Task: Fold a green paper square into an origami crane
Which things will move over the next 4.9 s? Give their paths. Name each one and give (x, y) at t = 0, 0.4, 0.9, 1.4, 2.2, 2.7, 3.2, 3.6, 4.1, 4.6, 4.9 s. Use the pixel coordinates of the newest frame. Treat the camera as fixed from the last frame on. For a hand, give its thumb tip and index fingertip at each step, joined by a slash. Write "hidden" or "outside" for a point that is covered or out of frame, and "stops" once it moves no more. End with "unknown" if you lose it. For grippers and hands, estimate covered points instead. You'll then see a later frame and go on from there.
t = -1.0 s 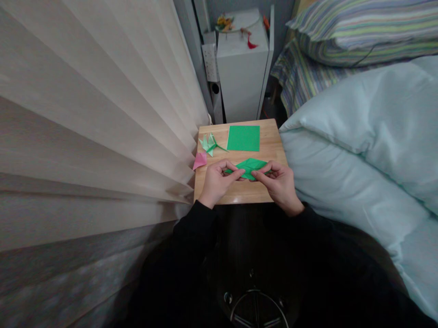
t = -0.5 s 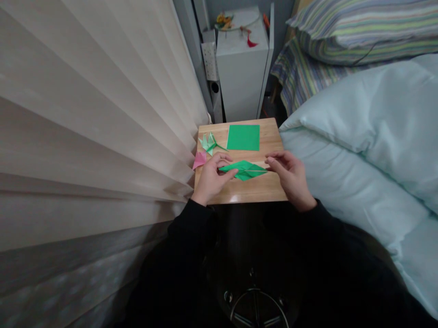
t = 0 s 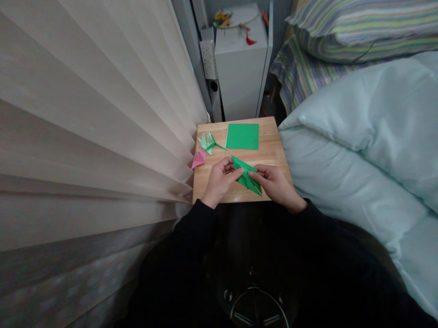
partly folded green origami paper: (247, 176) (247, 176) (247, 175) (247, 178) (247, 191) (246, 189) (246, 188) (246, 186) (247, 183) (246, 181) (247, 185)
left hand: (247, 170)/(240, 166) (250, 172)/(247, 169) (250, 172)/(246, 173) (247, 168)/(244, 173) (258, 180)/(250, 188) (255, 174)/(252, 180) (256, 175)/(252, 180) (252, 175)/(252, 179) (252, 176)/(252, 180) (253, 174)/(248, 168) (254, 173)/(253, 174)
right hand: (247, 173)/(248, 181) (246, 172)/(249, 181) (242, 178)/(243, 180) (241, 181)/(242, 183) (250, 175)/(253, 177) (249, 170)/(253, 175) (247, 171)/(254, 174) (249, 170)/(254, 174) (260, 160)/(258, 170) (251, 169)/(258, 168) (251, 170)/(254, 171)

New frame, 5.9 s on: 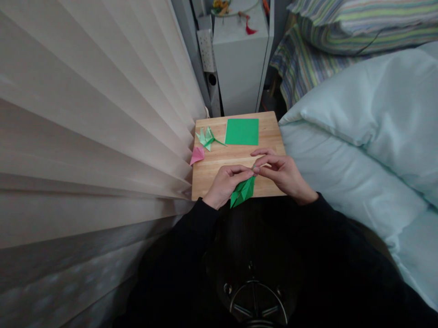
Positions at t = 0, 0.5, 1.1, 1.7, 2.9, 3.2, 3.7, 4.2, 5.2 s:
right hand: (253, 170)/(255, 172) (252, 166)/(255, 167) (252, 165)/(256, 167) (261, 156)/(261, 159) (254, 160)/(253, 166) (251, 169)/(253, 170) (251, 167)/(257, 172) (252, 167)/(252, 170) (252, 169)/(253, 174)

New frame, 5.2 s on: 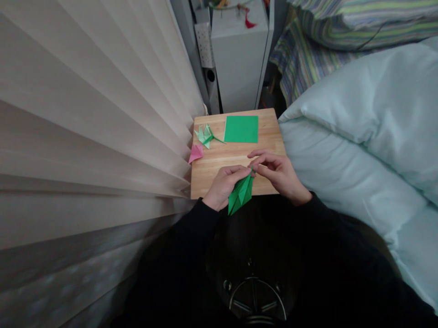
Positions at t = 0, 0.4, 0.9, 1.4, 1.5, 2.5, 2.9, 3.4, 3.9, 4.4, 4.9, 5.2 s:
partly folded green origami paper: (242, 190) (245, 188) (244, 189) (244, 190) (244, 190) (242, 190) (242, 190) (243, 189) (246, 187) (246, 181) stops
left hand: (254, 170)/(254, 176) (256, 170)/(255, 174) (254, 171)/(256, 175) (254, 172)/(255, 176) (253, 172)/(255, 175) (253, 171)/(254, 175) (252, 171)/(254, 175) (257, 172)/(256, 174) (259, 175)/(257, 173) (254, 171)/(244, 161) (257, 174)/(253, 172) (258, 173)/(254, 171)

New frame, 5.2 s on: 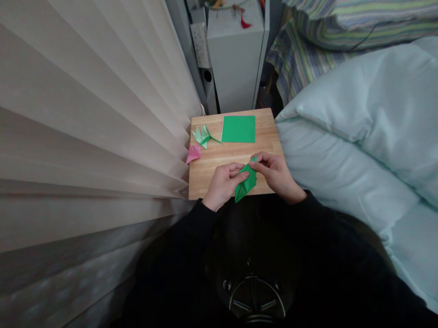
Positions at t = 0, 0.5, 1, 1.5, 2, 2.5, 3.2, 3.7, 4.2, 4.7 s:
partly folded green origami paper: (246, 179) (248, 179) (248, 168) (250, 169) (252, 167) (253, 166) (250, 168) (249, 169) (240, 171) (240, 168)
left hand: (256, 173)/(251, 171) (255, 176)/(252, 172) (251, 170)/(246, 169) (251, 168)/(247, 171) (245, 164)/(242, 170) (249, 171)/(245, 173) (250, 166)/(245, 175) (248, 169)/(242, 179) (242, 163)/(235, 170) (239, 162)/(235, 163)
right hand: (248, 163)/(256, 168) (251, 160)/(257, 164) (252, 156)/(254, 159) (247, 163)/(248, 166) (249, 160)/(251, 164) (249, 160)/(252, 165) (246, 163)/(248, 168) (244, 164)/(248, 171) (243, 171)/(248, 175) (245, 167)/(245, 170)

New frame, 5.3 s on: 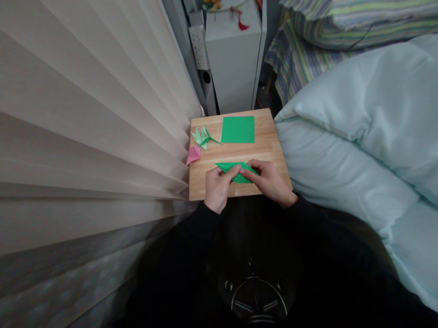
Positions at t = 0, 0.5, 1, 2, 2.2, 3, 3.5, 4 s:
partly folded green origami paper: (238, 173) (237, 174) (238, 176) (243, 173) (241, 174) (243, 156) (232, 166) (243, 162)
left hand: (242, 165)/(238, 166) (239, 164)/(236, 166) (234, 161)/(232, 169) (243, 169)/(240, 167) (241, 168)/(236, 167) (222, 152)/(234, 164) (236, 166)/(232, 155) (236, 165)/(228, 147)
right hand: (238, 169)/(243, 177) (244, 165)/(251, 179) (239, 173)/(246, 183) (236, 181)/(238, 181) (237, 176)/(237, 177) (246, 165)/(247, 168) (248, 171)/(244, 145) (246, 170)/(249, 170)

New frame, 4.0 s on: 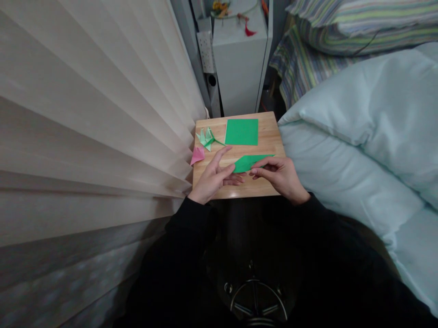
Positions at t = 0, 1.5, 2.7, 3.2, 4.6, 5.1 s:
partly folded green origami paper: (247, 163) (248, 161) (244, 178) (245, 180) (247, 186) (246, 185)
left hand: (240, 167)/(233, 148) (246, 166)/(232, 168) (246, 166)/(244, 168) (249, 168)/(245, 170) (257, 171)/(256, 179) (253, 170)/(256, 179)

